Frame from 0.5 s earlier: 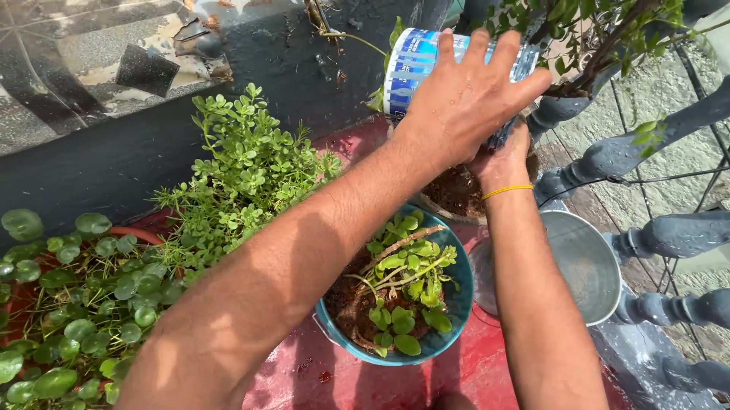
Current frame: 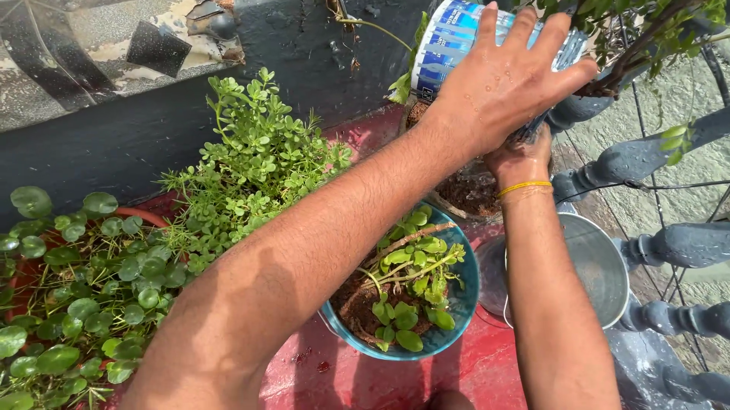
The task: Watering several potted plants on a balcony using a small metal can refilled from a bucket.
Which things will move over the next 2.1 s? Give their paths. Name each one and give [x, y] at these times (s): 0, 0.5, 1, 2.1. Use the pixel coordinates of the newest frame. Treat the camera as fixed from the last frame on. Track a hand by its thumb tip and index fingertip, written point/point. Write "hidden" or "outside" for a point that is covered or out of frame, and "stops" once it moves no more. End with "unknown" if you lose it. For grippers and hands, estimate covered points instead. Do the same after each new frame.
blue and white metal can: [493, 63] [416, 78] [198, 132] outside
left hand: [541, 87]/[585, 53] [435, 138]/[485, 30] [239, 187]/[267, 112] outside
right hand: [539, 99]/[513, 76] [479, 98]/[461, 89] [313, 119]/[307, 130] outside

